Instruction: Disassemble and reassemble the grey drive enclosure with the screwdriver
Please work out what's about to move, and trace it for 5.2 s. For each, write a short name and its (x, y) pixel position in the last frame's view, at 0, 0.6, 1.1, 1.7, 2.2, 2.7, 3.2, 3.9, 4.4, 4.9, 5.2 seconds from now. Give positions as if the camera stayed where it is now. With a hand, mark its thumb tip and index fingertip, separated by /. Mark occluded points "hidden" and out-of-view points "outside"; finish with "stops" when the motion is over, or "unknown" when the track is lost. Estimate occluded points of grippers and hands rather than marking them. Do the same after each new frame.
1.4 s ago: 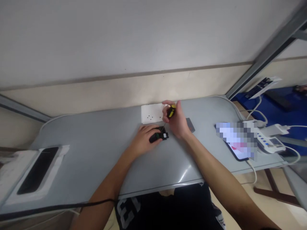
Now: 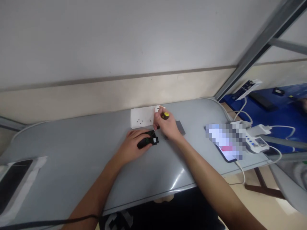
left hand: (150, 143)/(151, 138) (151, 143)/(152, 138) (151, 143)/(151, 138) (150, 143)/(151, 138) (150, 143)/(151, 137) (150, 143)/(152, 138) (151, 144)/(152, 140) (135, 131)/(141, 132) (136, 131)/(139, 131) (140, 132)/(140, 132) (139, 132)/(140, 132)
right hand: (155, 112)/(158, 119) (163, 106)/(159, 115) (164, 104)/(157, 112) (165, 103)/(155, 109) (165, 104)/(155, 110) (160, 107)/(153, 115) (159, 109)/(159, 116) (165, 105)/(164, 112) (165, 106)/(163, 112) (162, 107)/(160, 115) (162, 107)/(160, 116)

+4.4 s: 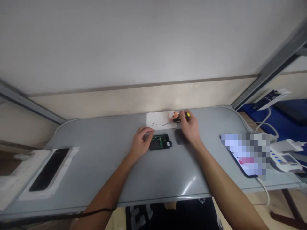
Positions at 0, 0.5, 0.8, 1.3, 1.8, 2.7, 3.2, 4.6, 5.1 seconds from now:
black and yellow screwdriver: (178, 119) (174, 122) (174, 122) (172, 125) (169, 127) (164, 129) (160, 122) (163, 122) (161, 124)
left hand: (152, 132)/(154, 132) (155, 134)/(155, 134) (154, 134)/(155, 133) (154, 136)/(155, 134) (148, 137)/(153, 137) stops
right hand: (180, 111)/(178, 117) (178, 112)/(175, 120) (178, 112)/(175, 120) (174, 115)/(172, 122) (170, 118)/(170, 125) (163, 121)/(167, 127) (155, 116)/(160, 122) (157, 116)/(161, 122) (155, 119)/(161, 125)

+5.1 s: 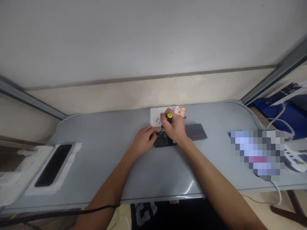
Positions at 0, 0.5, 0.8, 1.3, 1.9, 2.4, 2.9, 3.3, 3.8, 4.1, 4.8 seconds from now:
right hand: (161, 114)/(167, 121) (163, 114)/(167, 121) (165, 113)/(170, 120) (163, 114)/(168, 120) (162, 116)/(167, 123) (164, 113)/(169, 121) (163, 111)/(161, 107) (161, 112)/(168, 114) (164, 111)/(169, 112) (173, 104)/(166, 109) (166, 109)/(171, 115)

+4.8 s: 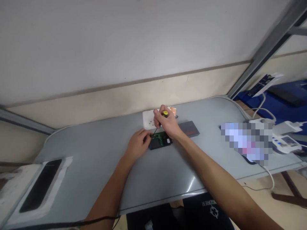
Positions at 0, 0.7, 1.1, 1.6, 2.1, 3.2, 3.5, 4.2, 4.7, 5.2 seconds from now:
black and yellow screwdriver: (162, 118) (160, 118) (193, 102) (187, 129) (179, 132) (178, 114) (174, 120) (171, 121) (182, 120) (182, 122)
grey enclosure cover: (189, 130) (189, 130) (189, 130) (179, 131) (171, 137) (164, 144) (162, 143) (158, 135) (158, 136) (161, 136)
left hand: (149, 135)/(153, 136) (149, 136)/(153, 136) (148, 133)/(151, 131) (153, 148)/(152, 133) (157, 152)/(155, 136) (160, 155)/(157, 140) (154, 149)/(154, 140) (147, 134)/(149, 139) (157, 141)/(151, 129) (163, 140)/(163, 136)
right hand: (155, 110)/(162, 116) (157, 108)/(157, 112) (186, 101)/(180, 96) (187, 135)/(180, 125) (177, 140)/(172, 133) (196, 103)/(177, 114) (179, 114)/(170, 120) (174, 113)/(167, 121) (191, 106)/(182, 119) (188, 106)/(182, 120)

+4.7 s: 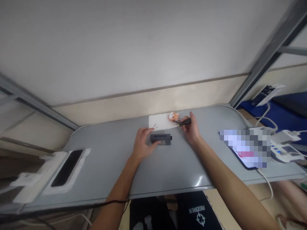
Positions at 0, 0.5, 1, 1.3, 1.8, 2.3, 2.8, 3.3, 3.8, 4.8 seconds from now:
black and yellow screwdriver: (182, 123) (183, 126) (183, 126) (183, 125) (183, 126) (178, 125) (173, 124) (172, 130) (172, 131) (168, 127)
left hand: (159, 140)/(155, 130) (165, 140)/(165, 136) (166, 139)/(165, 136) (166, 138)/(165, 136) (165, 139)/(167, 138) (165, 139)/(169, 139) (159, 139)/(163, 134) (146, 133)/(150, 131) (151, 135)/(155, 132) (152, 137)/(156, 132)

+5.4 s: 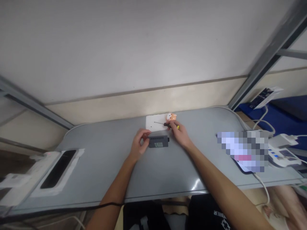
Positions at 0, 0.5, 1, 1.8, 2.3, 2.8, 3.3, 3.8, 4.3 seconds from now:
black and yellow screwdriver: (168, 125) (177, 121) (176, 122) (175, 126) (169, 129) (169, 130) (169, 130) (168, 128) (166, 127)
grey enclosure cover: (158, 139) (158, 137) (160, 145) (159, 139) (158, 140) (158, 141) (158, 140) (158, 141) (155, 140)
left hand: (149, 138)/(152, 134) (151, 142)/(151, 135) (152, 138)/(152, 137) (150, 136)/(153, 138) (143, 133)/(151, 135) (147, 137)/(150, 135) (146, 137)/(149, 137) (147, 138)/(150, 139) (143, 137)/(146, 137)
right hand: (170, 121)/(166, 124) (182, 116)/(176, 118) (181, 118)/(175, 120) (181, 117)/(175, 124) (174, 119)/(169, 127) (172, 121)/(168, 128) (173, 120)/(168, 128) (171, 121)/(167, 126) (169, 122)/(164, 126)

